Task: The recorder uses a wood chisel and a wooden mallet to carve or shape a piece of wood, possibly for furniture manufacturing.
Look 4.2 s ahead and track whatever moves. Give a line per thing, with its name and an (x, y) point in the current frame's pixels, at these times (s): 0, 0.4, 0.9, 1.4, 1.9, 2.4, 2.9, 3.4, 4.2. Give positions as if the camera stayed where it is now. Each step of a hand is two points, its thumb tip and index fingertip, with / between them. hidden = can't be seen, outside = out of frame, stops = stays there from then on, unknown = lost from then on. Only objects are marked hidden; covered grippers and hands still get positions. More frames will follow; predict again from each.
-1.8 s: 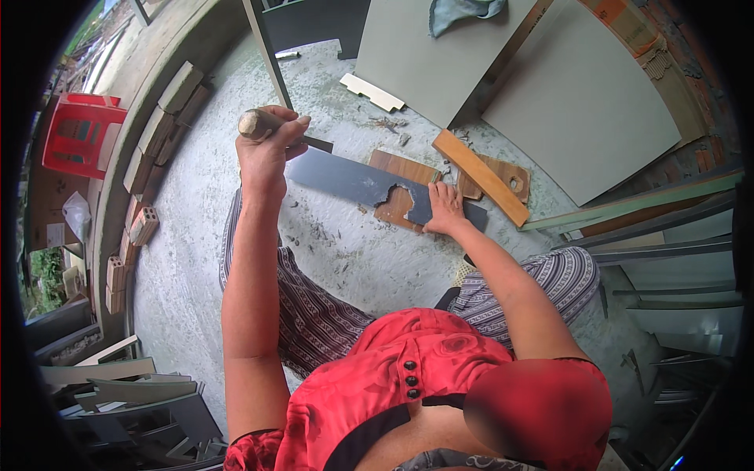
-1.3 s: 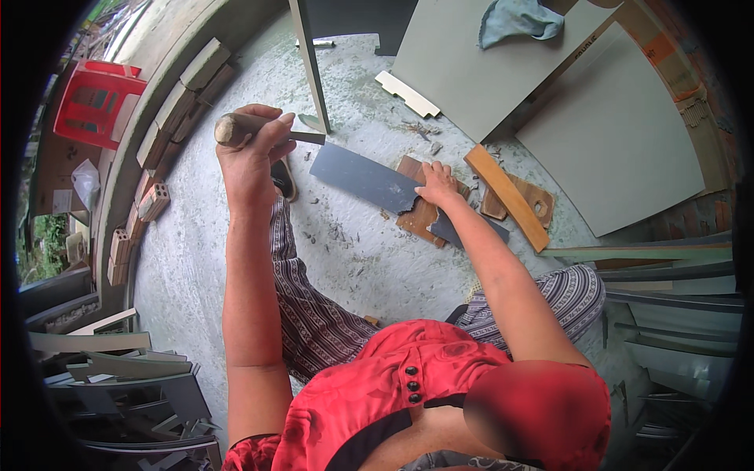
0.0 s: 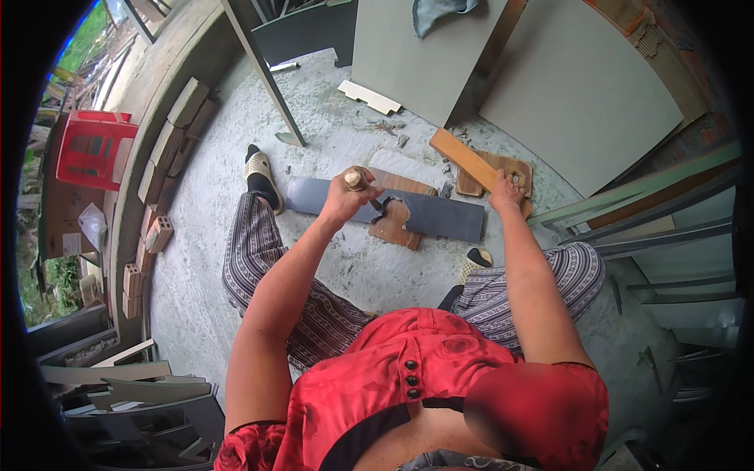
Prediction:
wood chisel with wooden handle: (365, 192) (367, 191) (374, 192) (374, 193) (372, 191) (370, 192) (337, 224) (355, 230) (358, 226)
long wooden mallet stick: (478, 170) (468, 166) (423, 143) (425, 137) (399, 161) (410, 180) (418, 188) (436, 209) (439, 209)
left hand: (381, 190)/(372, 181) (381, 193)/(373, 183) (386, 198)/(380, 186) (384, 199)/(380, 187) (382, 195)/(378, 184) (380, 197)/(376, 187) (341, 204)/(334, 204) (354, 206)/(355, 209) (371, 208)/(366, 204)
right hand: (497, 194)/(501, 174) (472, 188)/(484, 173) (449, 216)/(449, 162) (440, 248)/(449, 174) (424, 243)/(438, 192) (432, 233)/(444, 195) (429, 225)/(444, 192) (442, 238)/(461, 201) (444, 239)/(461, 203)

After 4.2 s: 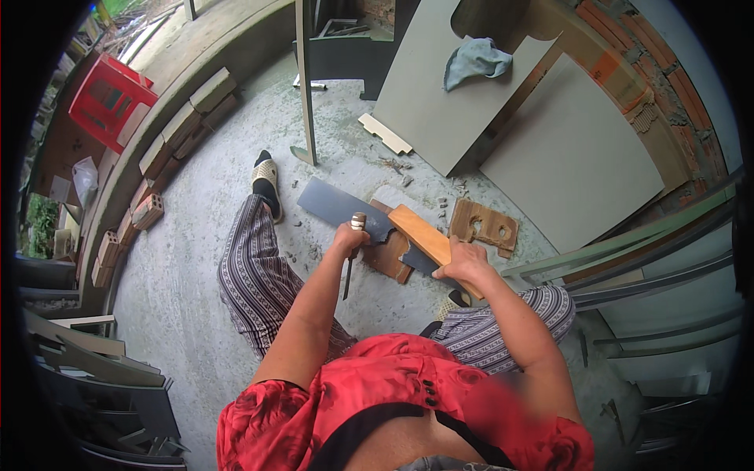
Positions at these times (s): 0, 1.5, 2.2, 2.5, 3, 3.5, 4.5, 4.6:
wood chisel with wooden handle: (352, 251) (375, 214) (384, 217) (408, 224) (448, 223) (498, 210) (476, 211) (475, 211)
long wooden mallet stick: (436, 247) (433, 262) (433, 255) (420, 281) (443, 310) stops
left hand: (368, 236)/(364, 231) (388, 220)/(380, 205) (398, 225)/(391, 211) (420, 231)/(404, 211) (322, 211)/(302, 206) (277, 315)/(294, 285) (460, 437)/outside (458, 433)/outside
right hand: (435, 275)/(455, 246) (438, 276)/(456, 241) (435, 271)/(456, 243) (417, 257)/(422, 221) (433, 236)/(439, 208) (478, 216)/(491, 201) (461, 221)/(470, 205) (460, 221)/(470, 204)

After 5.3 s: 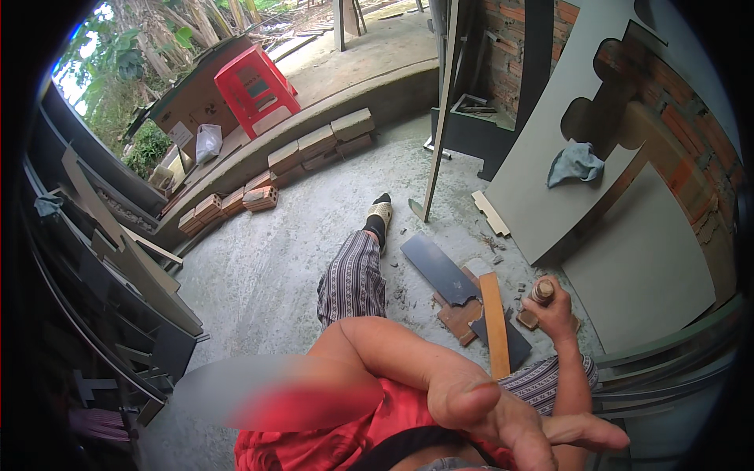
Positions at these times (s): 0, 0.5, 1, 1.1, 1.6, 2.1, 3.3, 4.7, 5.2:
left hand: (451, 350)/outside (466, 358)/outside (469, 372)/outside (467, 376)/outside (460, 368)/outside (457, 371)/outside (493, 269)/(490, 275) (321, 278)/(342, 286) (381, 274)/(368, 262)

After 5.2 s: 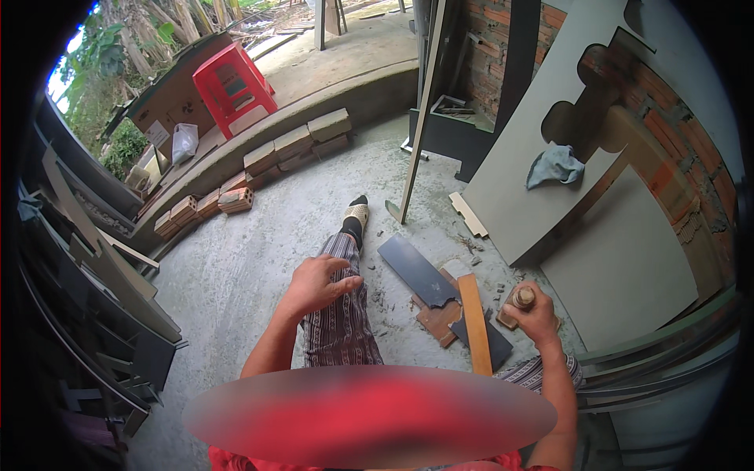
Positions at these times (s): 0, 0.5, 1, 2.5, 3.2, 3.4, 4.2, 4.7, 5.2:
wood chisel with wooden handle: (522, 300) (522, 299) (526, 300) (512, 289) (509, 293) (508, 291) (510, 292) (508, 289) (510, 285)
left hand: (359, 279)/(346, 266) (416, 293)/(418, 268) (409, 449)/(438, 453) (355, 259)/(349, 244) (318, 250)/(318, 250) (318, 238)/(316, 236) (343, 250)/(340, 238) (349, 240)/(349, 238) (328, 258)/(330, 263)
right hand: (506, 308)/(518, 293) (507, 307)/(518, 293) (512, 305)/(523, 292) (497, 294)/(509, 280) stops

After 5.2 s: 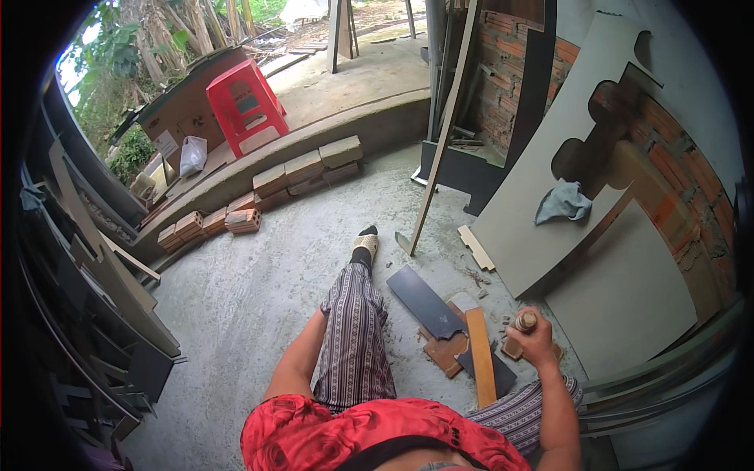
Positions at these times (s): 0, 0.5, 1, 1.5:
left hand: (347, 286)/(348, 291) (363, 303)/(362, 307) (349, 275)/(348, 281) (389, 295)/(386, 292)

